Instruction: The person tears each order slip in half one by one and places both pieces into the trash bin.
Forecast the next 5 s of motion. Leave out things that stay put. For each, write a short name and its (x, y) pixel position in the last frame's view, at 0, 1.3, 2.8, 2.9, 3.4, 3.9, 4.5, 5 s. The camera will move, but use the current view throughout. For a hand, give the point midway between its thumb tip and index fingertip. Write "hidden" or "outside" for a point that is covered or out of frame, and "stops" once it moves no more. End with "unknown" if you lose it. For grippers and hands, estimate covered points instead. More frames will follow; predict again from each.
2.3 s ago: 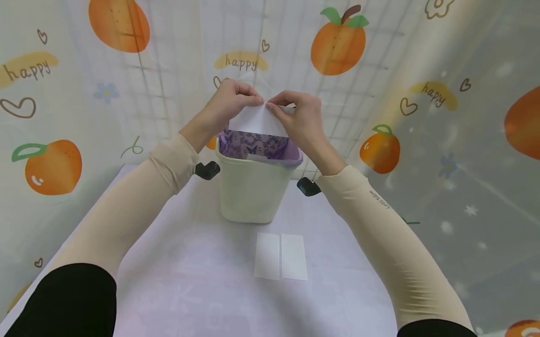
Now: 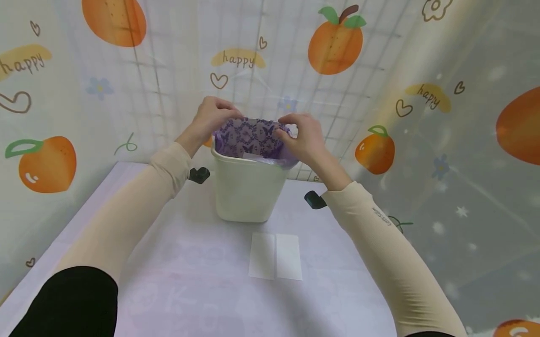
left hand: (259, 118) (229, 132) (222, 168) (222, 170) (224, 186) (225, 193) (223, 195) (225, 199)
right hand: (295, 129) (327, 147) (315, 186) (315, 189) (308, 204) (310, 212) (306, 217) (301, 221)

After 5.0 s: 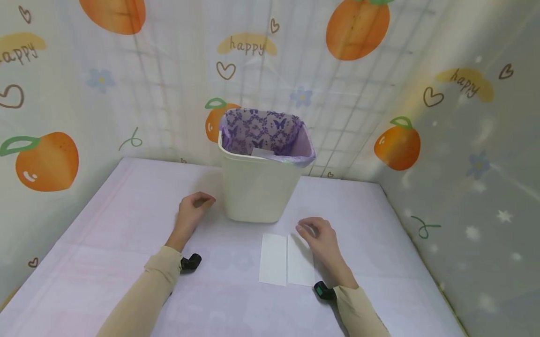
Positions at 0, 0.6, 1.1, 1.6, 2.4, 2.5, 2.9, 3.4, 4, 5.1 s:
white paper order slip: (273, 258) (273, 258) (273, 258) (273, 258) (273, 260) (273, 259) (271, 251) (264, 247) (266, 242) (263, 255)
left hand: (234, 199) (245, 212) (262, 228) (275, 244) (276, 245) (277, 244) (278, 242) (273, 237) (273, 232) (277, 239)
right hand: (315, 223) (305, 229) (295, 238) (290, 239) (286, 242) (287, 242) (290, 237) (289, 240) (293, 230) (285, 240)

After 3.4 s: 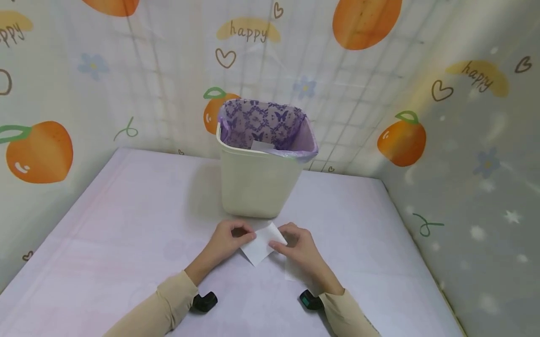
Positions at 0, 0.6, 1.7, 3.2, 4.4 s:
white paper order slip: (262, 243) (265, 238) (261, 251) (268, 233) (271, 197)
left hand: (273, 233) (272, 229) (276, 235) (284, 218) (290, 182)
right hand: (288, 237) (293, 227) (284, 237) (290, 219) (298, 186)

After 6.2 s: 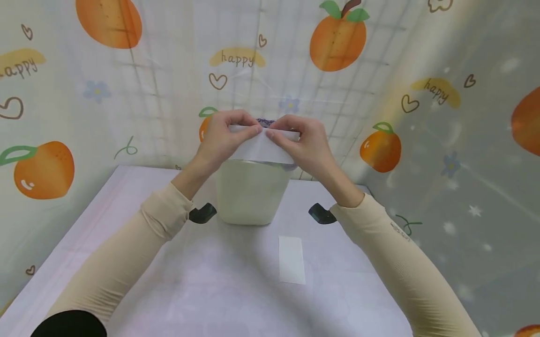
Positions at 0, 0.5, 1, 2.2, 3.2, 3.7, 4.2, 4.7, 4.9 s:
white paper order slip: (263, 147) (262, 137) (262, 126) (263, 119) hidden hidden hidden hidden hidden
left hand: (278, 131) (280, 122) (279, 112) (281, 114) (263, 114) (244, 113) (224, 123) (213, 140) (210, 147)
right hand: (286, 133) (287, 124) (286, 113) (289, 104) (292, 105) (320, 115) (333, 136) (345, 156) (351, 163)

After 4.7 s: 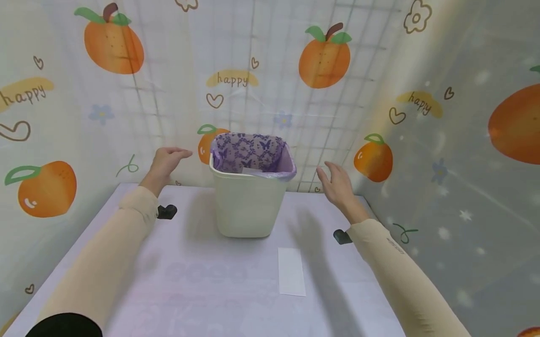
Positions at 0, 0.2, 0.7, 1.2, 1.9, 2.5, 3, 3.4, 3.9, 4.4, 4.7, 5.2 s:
white paper order slip: (291, 271) (291, 271) (291, 271) (291, 271) (291, 271) (291, 271) (291, 271) (291, 271) (290, 273) (277, 267) (263, 266) (246, 264)
left hand: (210, 154) (208, 160) (203, 179) (200, 198) (189, 203) (193, 210) (209, 219) (220, 223) (230, 230) (247, 241) (255, 243) (257, 252)
right hand: (336, 165) (342, 172) (341, 194) (338, 211) (335, 221) (324, 230) (300, 245) (297, 248) (297, 254) (291, 249) (280, 248) (269, 248)

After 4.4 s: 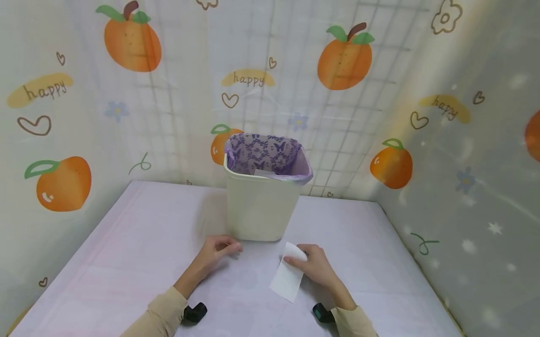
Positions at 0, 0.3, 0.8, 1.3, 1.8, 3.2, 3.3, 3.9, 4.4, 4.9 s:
white paper order slip: (289, 272) (274, 270) (257, 268) (252, 268) (251, 274) (256, 261) (257, 257) (257, 234) (261, 222) (264, 206)
left hand: (258, 244) (266, 247) (268, 256) (265, 252) (267, 256) (275, 244) (274, 241) (277, 219) (281, 206) (283, 190)
right hand: (303, 254) (292, 252) (281, 252) (277, 256) (274, 260) (278, 244) (277, 240) (279, 219) (284, 207) (287, 191)

